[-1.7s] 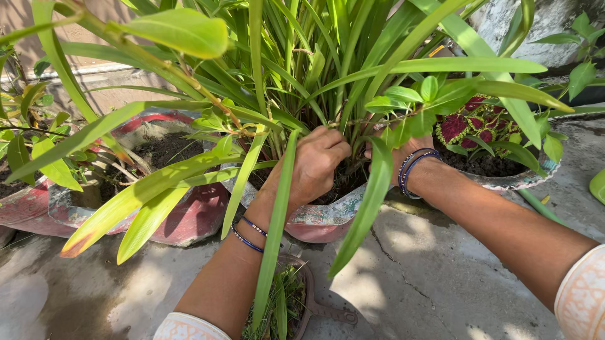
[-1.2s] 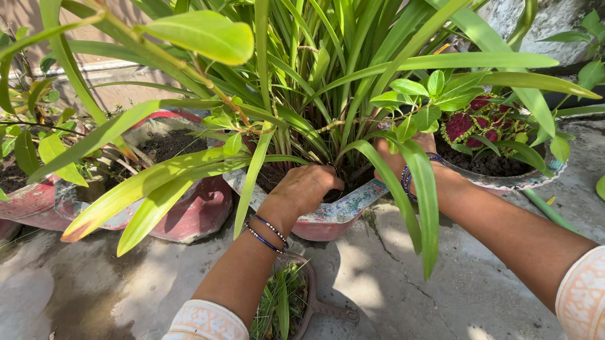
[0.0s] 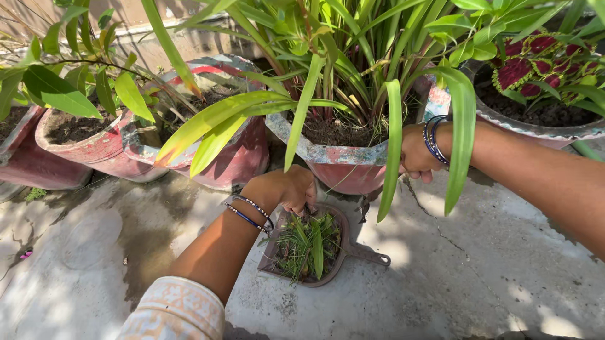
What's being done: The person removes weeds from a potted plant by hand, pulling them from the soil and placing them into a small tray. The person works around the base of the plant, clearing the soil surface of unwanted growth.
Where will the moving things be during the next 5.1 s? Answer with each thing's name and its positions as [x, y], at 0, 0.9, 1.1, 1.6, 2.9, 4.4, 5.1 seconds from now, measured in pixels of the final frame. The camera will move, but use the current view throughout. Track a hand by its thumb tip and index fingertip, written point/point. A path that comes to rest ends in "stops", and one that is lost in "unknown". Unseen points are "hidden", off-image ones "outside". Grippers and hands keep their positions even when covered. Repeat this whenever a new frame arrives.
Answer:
small metal knife: [370, 199] [364, 167] [368, 135] hidden hidden [349, 139] [358, 145]
left hand: [296, 214]/[309, 208] [314, 216]/[320, 215] [324, 200]/[322, 195] [309, 152]/[312, 148] [299, 154]/[299, 151] [310, 146]/[316, 138] [308, 214]/[305, 210]
right hand: [400, 169]/[401, 177] [392, 149]/[405, 145] [393, 127]/[400, 125] [378, 161]/[380, 153] [373, 140]/[389, 144] [364, 140]/[379, 148] [371, 144]/[388, 148]

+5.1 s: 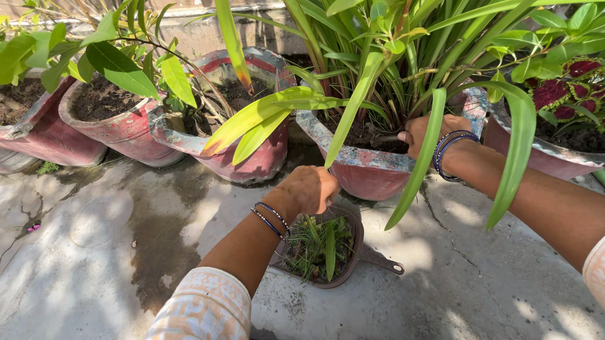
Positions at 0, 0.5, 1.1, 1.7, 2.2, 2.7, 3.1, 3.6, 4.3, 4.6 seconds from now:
small metal knife: [387, 140] [428, 124] [430, 123] [432, 122] hidden hidden hidden hidden hidden hidden
left hand: [329, 203]/[327, 199] [403, 189]/[415, 185] [421, 99]/[450, 47] [388, 111]/[429, 69] [388, 112]/[426, 72] [390, 109]/[426, 72] [387, 110]/[424, 73] [387, 121]/[427, 75] [392, 117]/[425, 81] [392, 119]/[426, 80]
right hand: [401, 140]/[416, 146] [457, 122]/[461, 113] [470, 105]/[468, 95] [460, 110]/[465, 104] [451, 128]/[453, 127] [458, 104]/[460, 104] [458, 109]/[458, 100] [471, 90]/[471, 76] [485, 79]/[497, 67] [469, 81]/[465, 86]

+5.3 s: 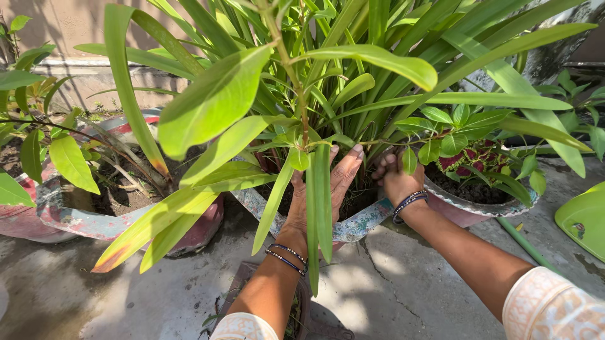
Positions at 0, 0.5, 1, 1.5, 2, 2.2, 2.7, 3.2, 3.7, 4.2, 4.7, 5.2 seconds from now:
left hand: [330, 189]/[356, 158] [329, 186]/[356, 154] [329, 186]/[360, 155] [329, 185]/[358, 152] [329, 182]/[356, 151] [332, 181]/[358, 152] [334, 181]/[355, 153] [333, 181]/[358, 154] [330, 182]/[356, 154] [335, 187]/[362, 159] [348, 201]/[360, 190] [362, 187]/[379, 177]
right hand: [387, 153]/[382, 161] [382, 149]/[378, 159] [379, 158]/[375, 164] [376, 216]/[364, 215] [366, 183]/[359, 176] [372, 171]/[372, 170] [372, 206]/[356, 200] [374, 172]/[374, 172] [373, 177]/[373, 177] [385, 159]/[385, 153] [392, 143]/[394, 137] [380, 155]/[384, 150]

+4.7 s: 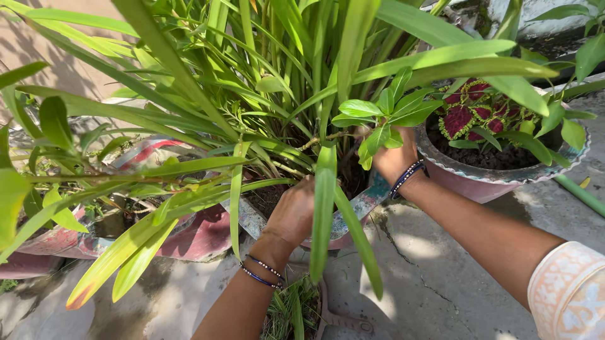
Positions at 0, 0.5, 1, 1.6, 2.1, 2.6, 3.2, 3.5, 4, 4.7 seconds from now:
small metal knife: hidden hidden hidden hidden hidden [332, 208] [332, 203] [330, 204] [330, 204] [321, 186]
few thin weed strands: hidden hidden hidden hidden hidden hidden hidden hidden [301, 206] [263, 301]
left hand: [326, 198]/[337, 184] [344, 180]/[361, 166] [342, 196]/[342, 197] [287, 266]/[294, 266] [276, 287]/[284, 286] [278, 283]/[271, 279] [298, 202]/[298, 179] [300, 193]/[302, 188] [292, 200]/[295, 199] [270, 278]/[277, 279]
right hand: [364, 129]/[366, 122] [353, 145]/[358, 139] [363, 152]/[359, 145] [363, 156]/[359, 159] [337, 171]/[339, 176] [343, 152]/[347, 164] [345, 154]/[344, 162] [343, 155]/[342, 164] [337, 162]/[335, 172] [330, 150]/[332, 158]

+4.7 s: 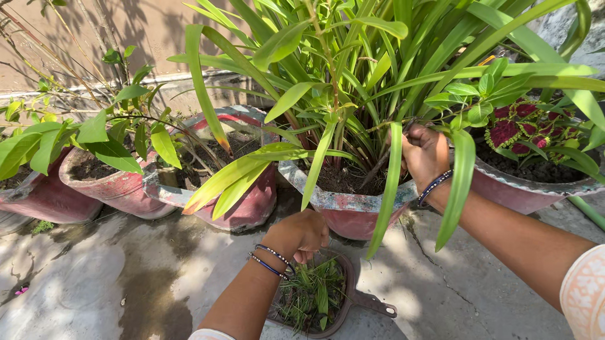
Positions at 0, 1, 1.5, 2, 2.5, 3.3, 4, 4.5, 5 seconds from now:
small metal knife: [377, 167] [372, 150] [370, 142] [371, 145] [372, 149] [367, 152] [365, 155] [372, 152] [377, 153]
tuft of green grass blades: hidden hidden hidden hidden hidden [336, 174] [315, 260] hidden hidden
left hand: [317, 244]/[322, 247] [350, 140]/[349, 141] [346, 162]/[343, 160] [352, 157]/[347, 156] [344, 147]/[348, 152] [333, 191]/[328, 194] [291, 278]/[294, 271] [319, 200]/[326, 203] [358, 167]/[357, 150]
right hand: [392, 135]/[392, 142] [386, 184]/[386, 181] [386, 147]/[396, 159] [387, 152]/[393, 158] [386, 153]/[391, 163] [381, 157]/[385, 166] [376, 160]/[382, 172] [383, 156]/[397, 168] [393, 154]/[402, 167]

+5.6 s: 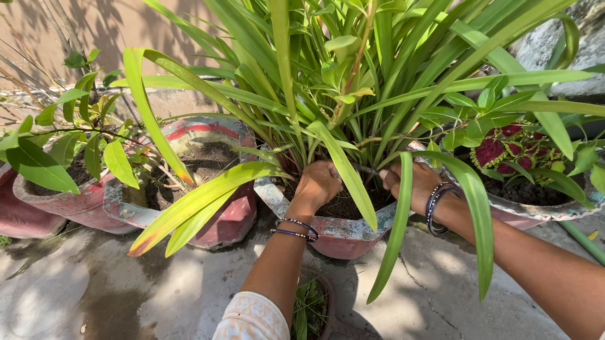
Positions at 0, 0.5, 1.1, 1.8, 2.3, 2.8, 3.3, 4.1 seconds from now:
small metal knife: [369, 170] [369, 173] [355, 182] [353, 184] [345, 182] [343, 185] [362, 184] [355, 192]
wispy grass weeds: hidden hidden [302, 244] [286, 286] hidden hidden hidden hidden
left hand: [341, 183]/[340, 181] [331, 194]/[336, 191] [306, 226]/[307, 228] [271, 293]/[271, 280] [299, 241]/[296, 233] [321, 213]/[316, 202] [331, 191]/[332, 185] [321, 181]/[330, 172]
right hand: [383, 174]/[391, 187] [380, 178]/[386, 187] [370, 188]/[378, 198] [367, 190]/[377, 200] [363, 188]/[373, 192] [358, 193]/[368, 196] [377, 193]/[392, 194] [362, 206]/[375, 216]

